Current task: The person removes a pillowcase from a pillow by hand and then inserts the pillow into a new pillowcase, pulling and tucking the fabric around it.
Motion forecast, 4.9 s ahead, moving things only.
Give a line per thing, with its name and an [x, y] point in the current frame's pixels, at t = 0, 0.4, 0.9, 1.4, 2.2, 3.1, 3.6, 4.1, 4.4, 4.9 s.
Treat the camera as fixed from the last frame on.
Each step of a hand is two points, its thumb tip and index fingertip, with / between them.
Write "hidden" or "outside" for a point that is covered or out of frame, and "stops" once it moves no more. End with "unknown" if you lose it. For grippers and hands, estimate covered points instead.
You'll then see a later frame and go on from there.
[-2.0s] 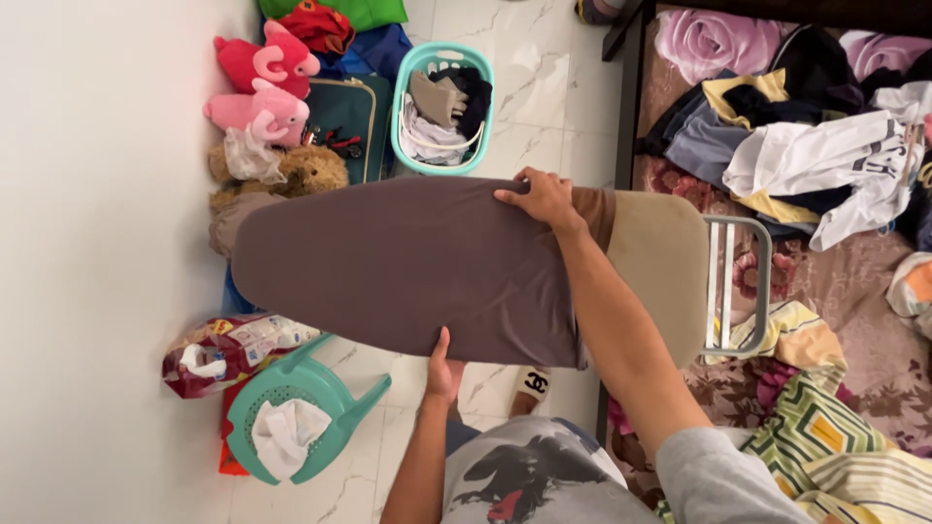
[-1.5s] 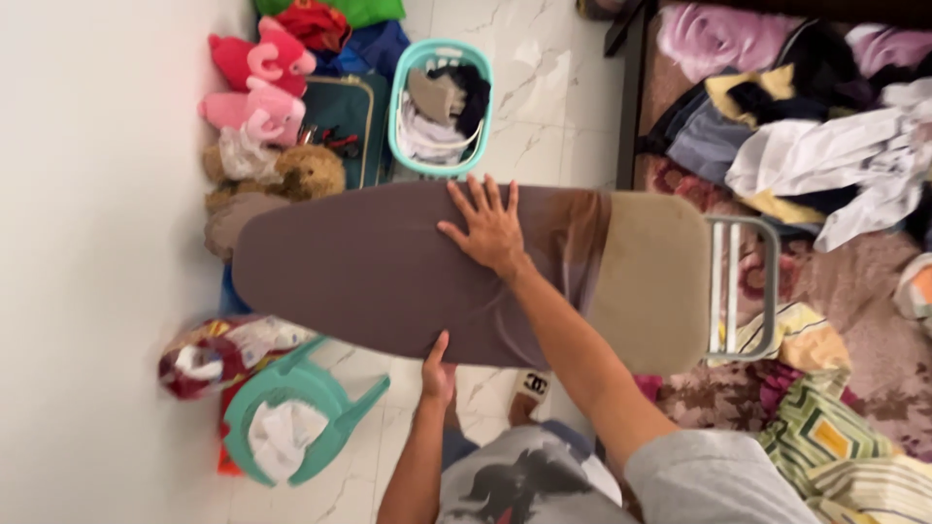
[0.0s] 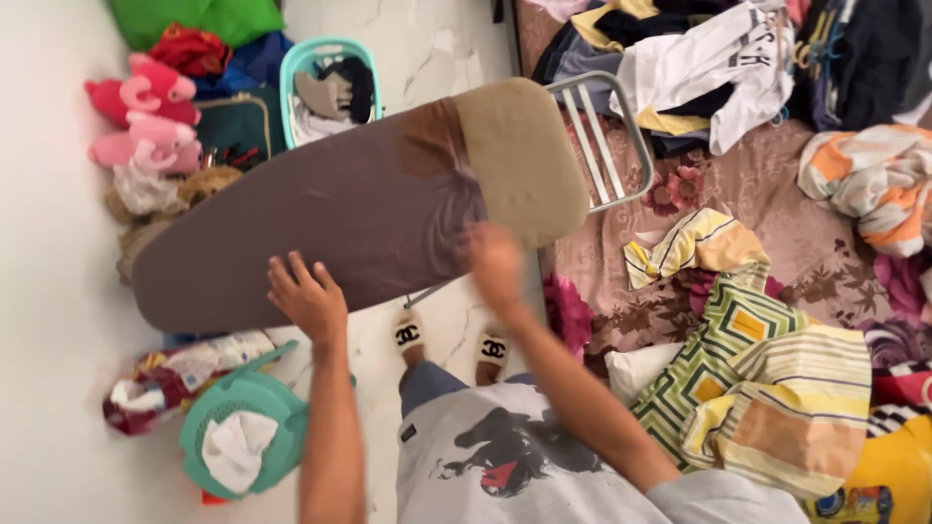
green geometric-patterned pillow: [728, 371] [728, 371] [728, 371] [728, 371] [749, 371] [469, 225] [451, 148] [436, 159] [424, 159] [412, 131]
yellow and orange striped pillowcase: [794, 408] [794, 408] [794, 408] [794, 408] [817, 348] [482, 124] [425, 60] [407, 69] [399, 62] [391, 33]
left hand: [329, 262]/[307, 256] [418, 268]/[417, 239] [554, 376]/[531, 366] [641, 350]/[628, 339] [764, 328]/[775, 320] [418, 195]/[397, 161] [414, 185]/[396, 159] [372, 158]/[353, 129] [362, 142]/[356, 124] [348, 89]/[314, 73]
right hand: [474, 245]/[472, 234] [542, 204]/[565, 177] [598, 358]/[586, 363] [727, 410]/[743, 444] [805, 391]/[821, 378] [536, 211]/[534, 226] [512, 113]/[510, 122] [500, 126]/[513, 103] [487, 143]/[489, 135] [505, 63]/[503, 82]

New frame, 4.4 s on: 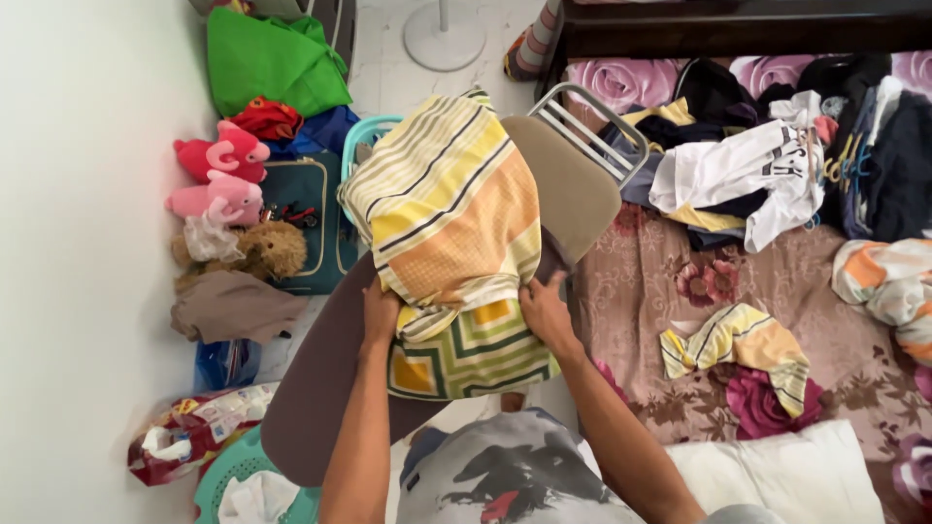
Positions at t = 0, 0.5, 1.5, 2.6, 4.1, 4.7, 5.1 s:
green geometric-patterned pillow: [459, 298] [456, 295] [448, 273] [489, 290] stops
yellow and orange striped pillowcase: [444, 211] [449, 207] [360, 193] [364, 272] [514, 155] [465, 199] [473, 149]
left hand: [400, 278]/[395, 258] [399, 255]/[369, 237] [297, 217]/[293, 203] [388, 290]/[371, 197] [370, 155]/[366, 132] [475, 209]/[481, 178] [424, 118]/[432, 77]
right hand: [522, 288]/[524, 277] [550, 231]/[546, 246] [470, 243]/[459, 220] [381, 246]/[370, 221] [650, 176]/[649, 137] [475, 236]/[476, 207] [505, 166]/[513, 135]

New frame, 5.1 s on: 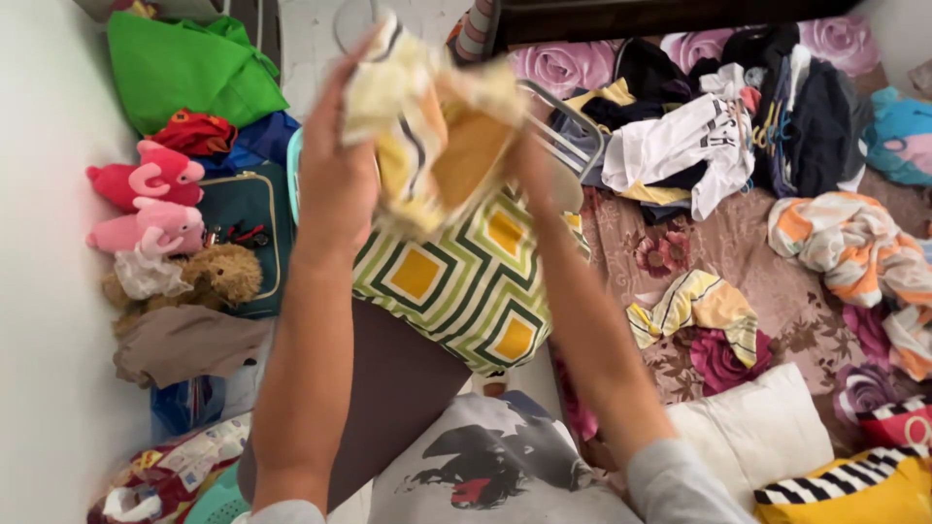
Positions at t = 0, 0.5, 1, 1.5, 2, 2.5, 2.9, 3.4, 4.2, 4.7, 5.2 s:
green geometric-patterned pillow: [466, 277] [466, 277] [466, 277] [462, 284] [643, 206] [426, 190] [351, 303] [297, 300] [412, 315] [402, 344] [408, 307]
yellow and orange striped pillowcase: [430, 138] [430, 148] [423, 180] [437, 189] [440, 189] [468, 181] [496, 173] [493, 172] [502, 135] [505, 148] [518, 152]
left hand: [381, 113]/[384, 69] [301, 211]/[291, 185] [335, 197]/[328, 176] [329, 208]/[325, 196] [401, 256]/[356, 228] [326, 196]/[267, 146] [283, 261]/[274, 242] [214, 286]/[194, 258] [418, 209]/[413, 189] [475, 193]/[469, 182] [433, 175]/[412, 157]
right hand: [463, 152]/[468, 120] [474, 150]/[526, 112] [476, 225]/[504, 179] [491, 234]/[521, 194] [744, 232]/[736, 199] [564, 182]/[511, 160] [451, 326]/[431, 315] [458, 229]/[465, 207] [519, 227]/[515, 188] [520, 243]/[494, 212] [555, 291]/[555, 237]

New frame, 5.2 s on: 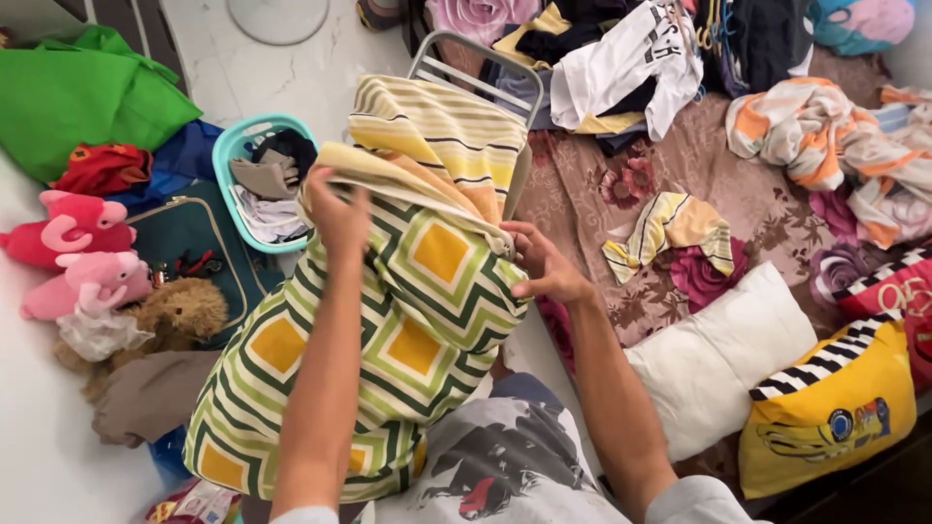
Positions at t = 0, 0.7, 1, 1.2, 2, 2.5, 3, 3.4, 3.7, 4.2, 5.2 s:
green geometric-patterned pillow: [371, 335] [323, 349] [349, 351] [366, 338] [339, 343] [321, 327] [302, 356] [310, 352] [398, 324] [388, 309] [351, 317]
yellow and orange striped pillowcase: [434, 153] [422, 198] [435, 180] [440, 176] [386, 176] [364, 157] [318, 216] [320, 207] [349, 180] [380, 152] [372, 195]
left hand: [361, 186]/[332, 173] [428, 223]/[425, 203] [424, 270]/[427, 248] [311, 262]/[291, 249] [471, 274]/[462, 236] [423, 204]/[424, 160] [362, 204]/[354, 174] [328, 248]/[317, 228] [287, 212]/[279, 200] [419, 228]/[411, 209] [393, 196]/[388, 186]
right hand: [515, 287]/[503, 227] [437, 315]/[428, 301] [473, 250]/[487, 240] [481, 252]/[499, 234] [469, 173]/[463, 152] [444, 163]/[455, 151] [408, 324]/[403, 322] [422, 271]/[423, 206] [448, 234]/[450, 218] [464, 187]/[478, 163] [424, 343]/[433, 337]

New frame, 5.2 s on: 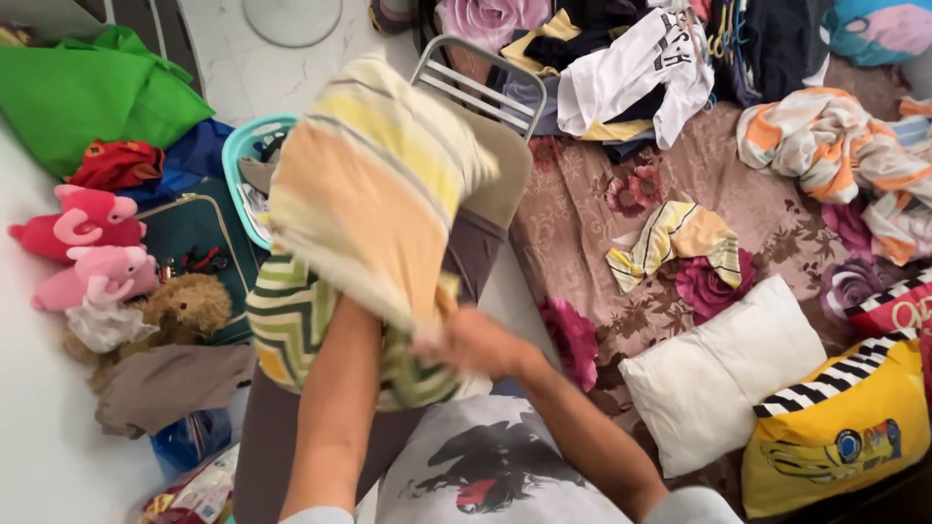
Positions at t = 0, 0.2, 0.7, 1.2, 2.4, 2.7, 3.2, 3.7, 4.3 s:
green geometric-patterned pillow: [357, 313] [364, 313] [407, 311] [227, 308] [376, 265] [354, 293] [383, 316] [284, 298] [465, 250]
yellow and orange striped pillowcase: [382, 189] [382, 177] [406, 179] [229, 166] [361, 166] [376, 177] [388, 182] [371, 195] [364, 130]
left hand: [401, 192]/[396, 182] [410, 209]/[408, 201] [336, 335]/[310, 317] [265, 255]/[255, 239] [388, 216]/[354, 189] [403, 223]/[373, 195] [371, 328]/[319, 323] [353, 284]/[335, 259] [410, 321]/[417, 317]
right hand: [431, 340]/[440, 334] [434, 311]/[436, 299] [346, 257]/[323, 241] [370, 279]/[370, 236] [464, 220]/[456, 213] [410, 304]/[411, 286] [382, 288]/[351, 262] [332, 338]/[302, 318] [387, 342]/[369, 318]

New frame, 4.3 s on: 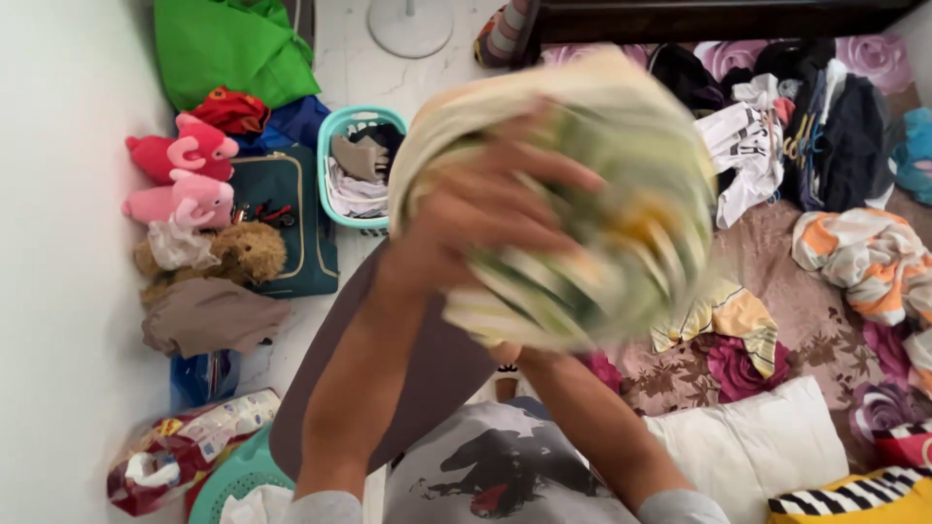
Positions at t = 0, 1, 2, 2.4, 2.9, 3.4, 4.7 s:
green geometric-patterned pillow: [582, 233] [424, 280] [365, 281] [373, 280] [378, 272] hidden hidden
yellow and orange striped pillowcase: [539, 109] [484, 200] [450, 195] [452, 199] [455, 189] [454, 214] [443, 190]
left hand: [544, 263]/[559, 257] [336, 288]/[337, 286] [343, 313]/[322, 290] [363, 337]/[339, 324] [454, 331]/[440, 333] [457, 350]/[448, 350] [331, 249]/[327, 254]
right hand: [465, 306]/[457, 279] [387, 330]/[363, 297] [387, 282]/[376, 275] [452, 326]/[440, 324] [457, 346]/[446, 343] [379, 255]/[369, 264] [331, 218]/[325, 219]

